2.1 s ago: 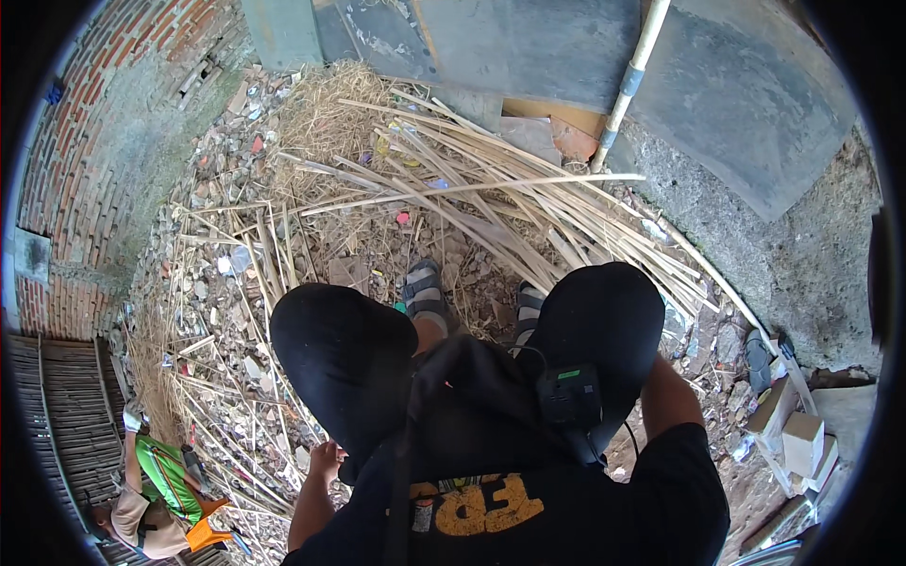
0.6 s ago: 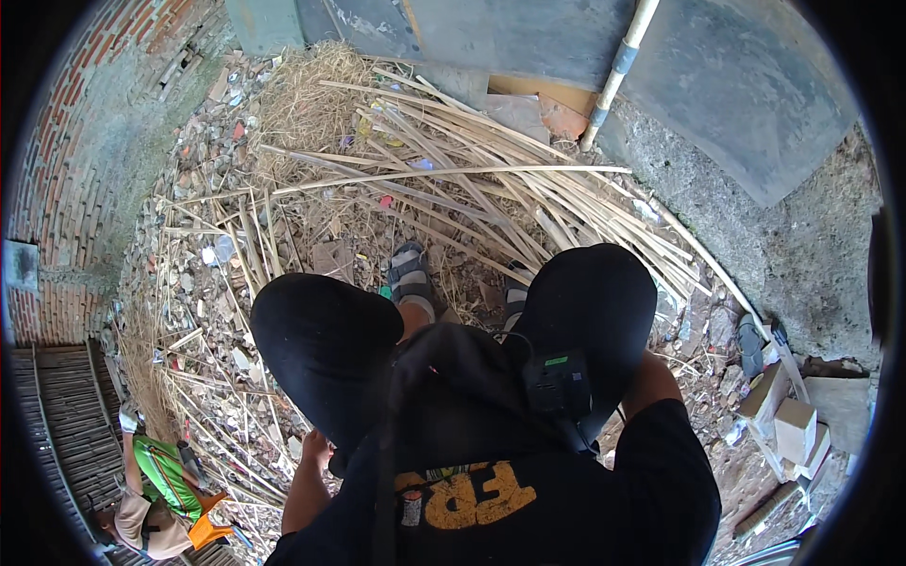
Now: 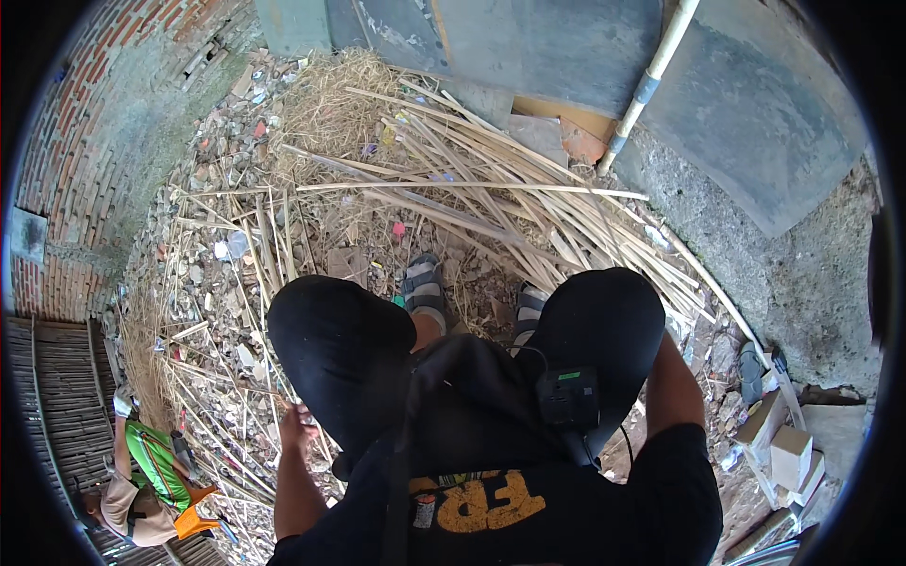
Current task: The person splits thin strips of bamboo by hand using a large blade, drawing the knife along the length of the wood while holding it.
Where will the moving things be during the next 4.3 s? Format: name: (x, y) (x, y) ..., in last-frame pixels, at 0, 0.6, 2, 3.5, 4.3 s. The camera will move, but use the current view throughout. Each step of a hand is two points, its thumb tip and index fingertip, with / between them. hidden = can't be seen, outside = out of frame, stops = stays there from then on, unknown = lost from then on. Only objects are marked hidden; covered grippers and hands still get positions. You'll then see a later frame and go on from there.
thin bamboo strip: (275, 408) (397, 253) (395, 211) (389, 219) (381, 214)
machete with wooden handle: hidden (542, 118) (395, 148) (375, 174) (389, 168)
left hand: (288, 403)/(305, 406) (315, 303)/(298, 281) (312, 377)/(308, 396) stops
right hand: (623, 286)/(631, 281) (606, 192)/(609, 180) (467, 193)/(465, 184) (452, 205)/(453, 189) (467, 193)/(465, 188)

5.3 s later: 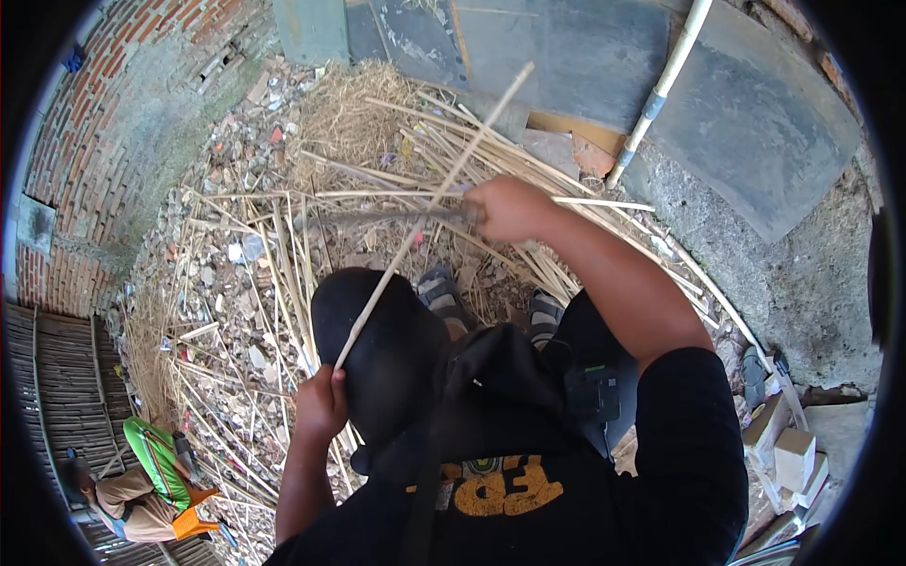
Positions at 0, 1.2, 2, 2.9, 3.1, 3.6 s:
machete with wooden handle: (396, 216) (411, 186) (425, 154) (407, 217) (399, 221) (394, 223)
left hand: (340, 370)/(335, 386) (335, 372)/(328, 389) (334, 374)/(329, 392) (331, 385)/(335, 402) stops
right hand: (488, 232)/(481, 221) (494, 213)/(489, 204) (505, 189)/(501, 162) (497, 215)/(487, 199) (493, 219)/(483, 200) (489, 220)/(484, 204)

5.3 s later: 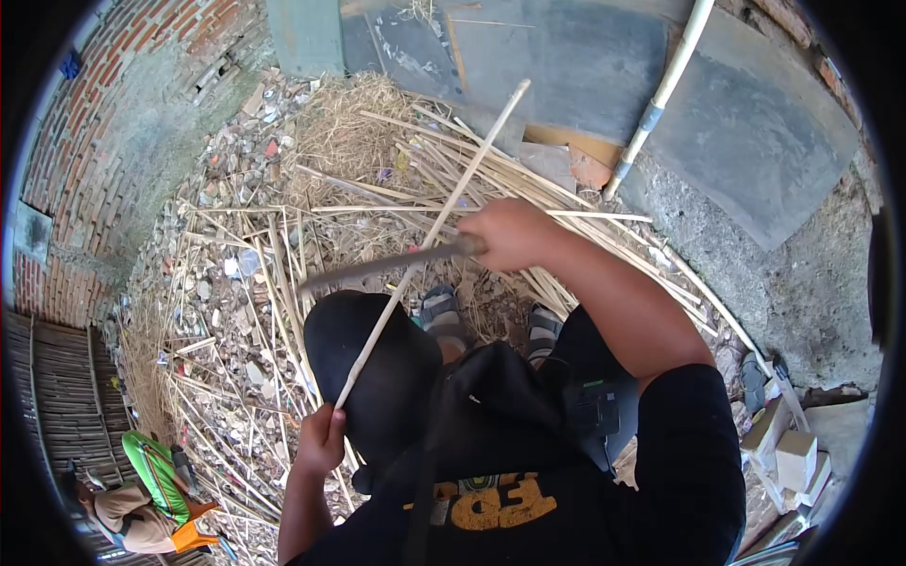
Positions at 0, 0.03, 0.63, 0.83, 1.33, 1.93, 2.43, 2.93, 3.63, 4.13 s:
machete with wooden handle: (395, 260) (401, 237) (403, 211) (405, 218) (419, 189) (402, 241) (455, 175) (432, 164) (453, 165) (391, 225)
right hand: (490, 242)/(482, 229) (492, 245)/(484, 232) (489, 230)/(483, 218) (489, 235)/(482, 224) (495, 224)/(490, 211) (485, 249)/(482, 234) (509, 209)/(501, 199) (507, 201)/(505, 192) (502, 208)/(498, 198) (479, 239)/(475, 231)

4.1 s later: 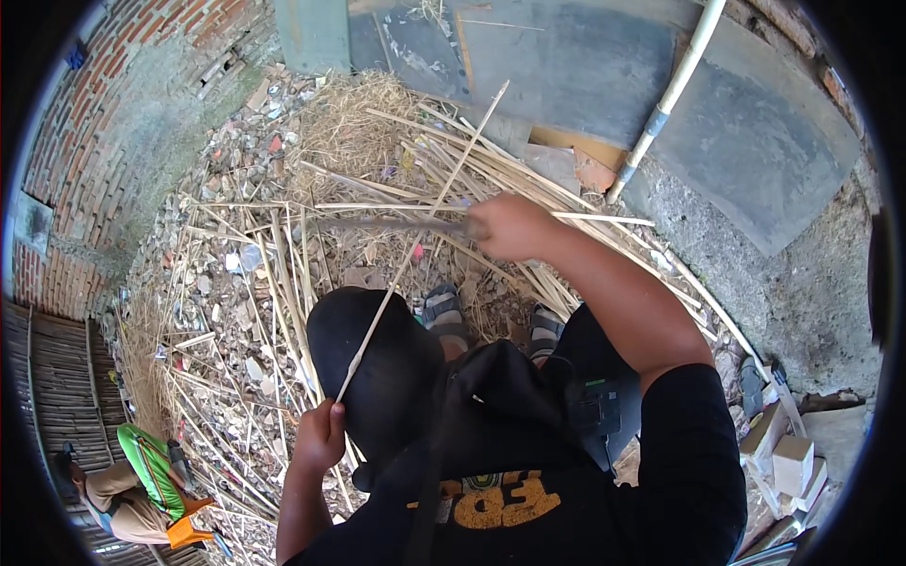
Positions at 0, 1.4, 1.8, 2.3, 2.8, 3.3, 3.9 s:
machete with wooden handle: (396, 224) (422, 192) (436, 172) (441, 168) (437, 176) (422, 204) (422, 196)
right hand: (484, 239)/(479, 231) (500, 218)/(497, 210) (508, 211)/(502, 199) (522, 196)/(516, 183) (524, 202)/(516, 188) (515, 210)/(506, 194) (513, 211)/(509, 197)

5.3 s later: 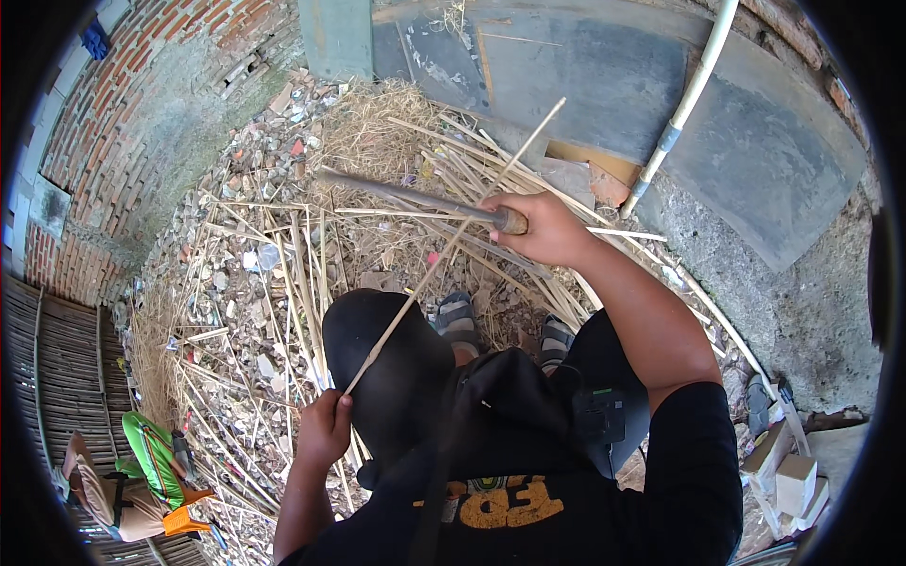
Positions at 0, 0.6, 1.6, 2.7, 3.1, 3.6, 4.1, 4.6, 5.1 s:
thin bamboo strip: (450, 245) (435, 255) (439, 248) (442, 250) (434, 241) (434, 245) (445, 255) (448, 254) (437, 248)
machete with wooden handle: (422, 200) (506, 163) (445, 205) (452, 196) (435, 212) (430, 212) (413, 248) (431, 238) (455, 194)
left hand: (347, 396)/(344, 404) (332, 408)/(322, 411) (350, 403)/(349, 415) (353, 396)/(352, 409) (352, 394)/(352, 410) (350, 398)/(348, 412) stops
right hand: (494, 233)/(486, 203) (550, 202)/(551, 183) (512, 238)/(511, 224) (516, 233)/(511, 218) (512, 245)/(507, 235) (511, 239)/(508, 230) (497, 258)/(497, 247) (508, 255)/(501, 243) (517, 231)/(516, 223)

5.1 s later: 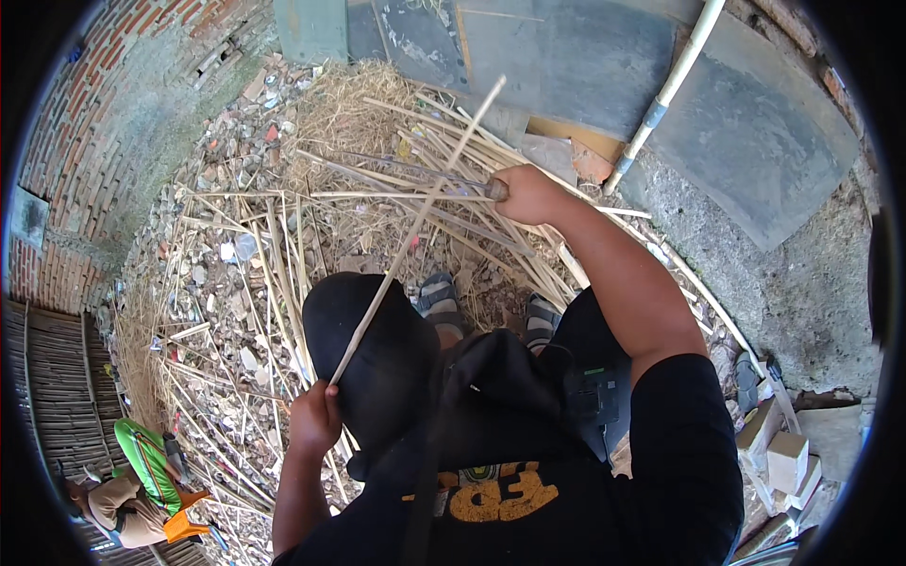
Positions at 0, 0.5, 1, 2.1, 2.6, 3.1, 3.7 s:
thin bamboo strip: (415, 229) (415, 230) (421, 233) (419, 227) (426, 232) (432, 235) (431, 220)
machete with wooden handle: (432, 173) (409, 200) (400, 220) (462, 149) (459, 153) (439, 169) (480, 117)
right hand: (497, 209)/(496, 200) (495, 223)/(489, 212) (494, 227)/(484, 217) (519, 189)/(514, 176) (521, 180)/(518, 174) (521, 194)/(515, 184) (522, 175)/(529, 163)

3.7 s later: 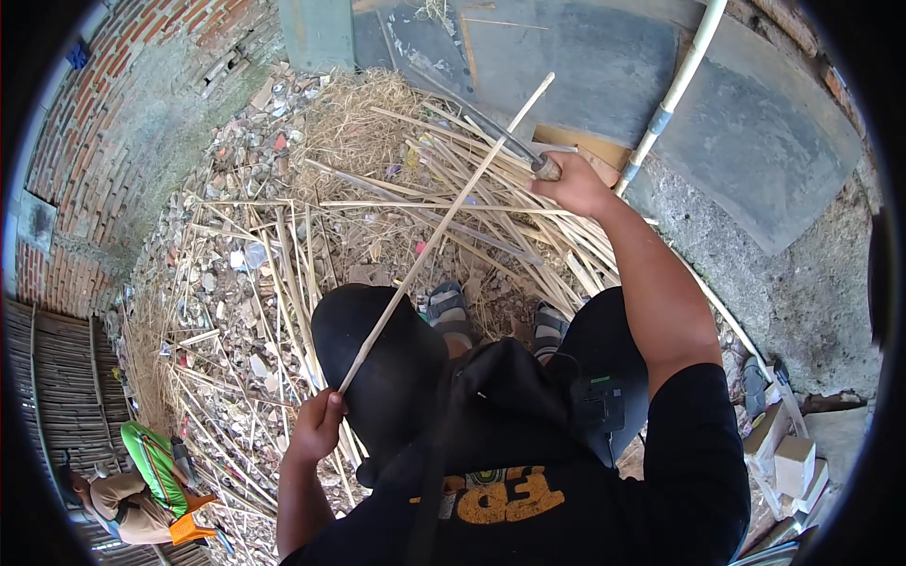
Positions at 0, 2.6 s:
thin bamboo strip: (440, 229) (413, 279)
machete with wooden handle: (488, 126) (509, 147)
right hand: (530, 184)/(537, 172) (521, 219)/(519, 209)

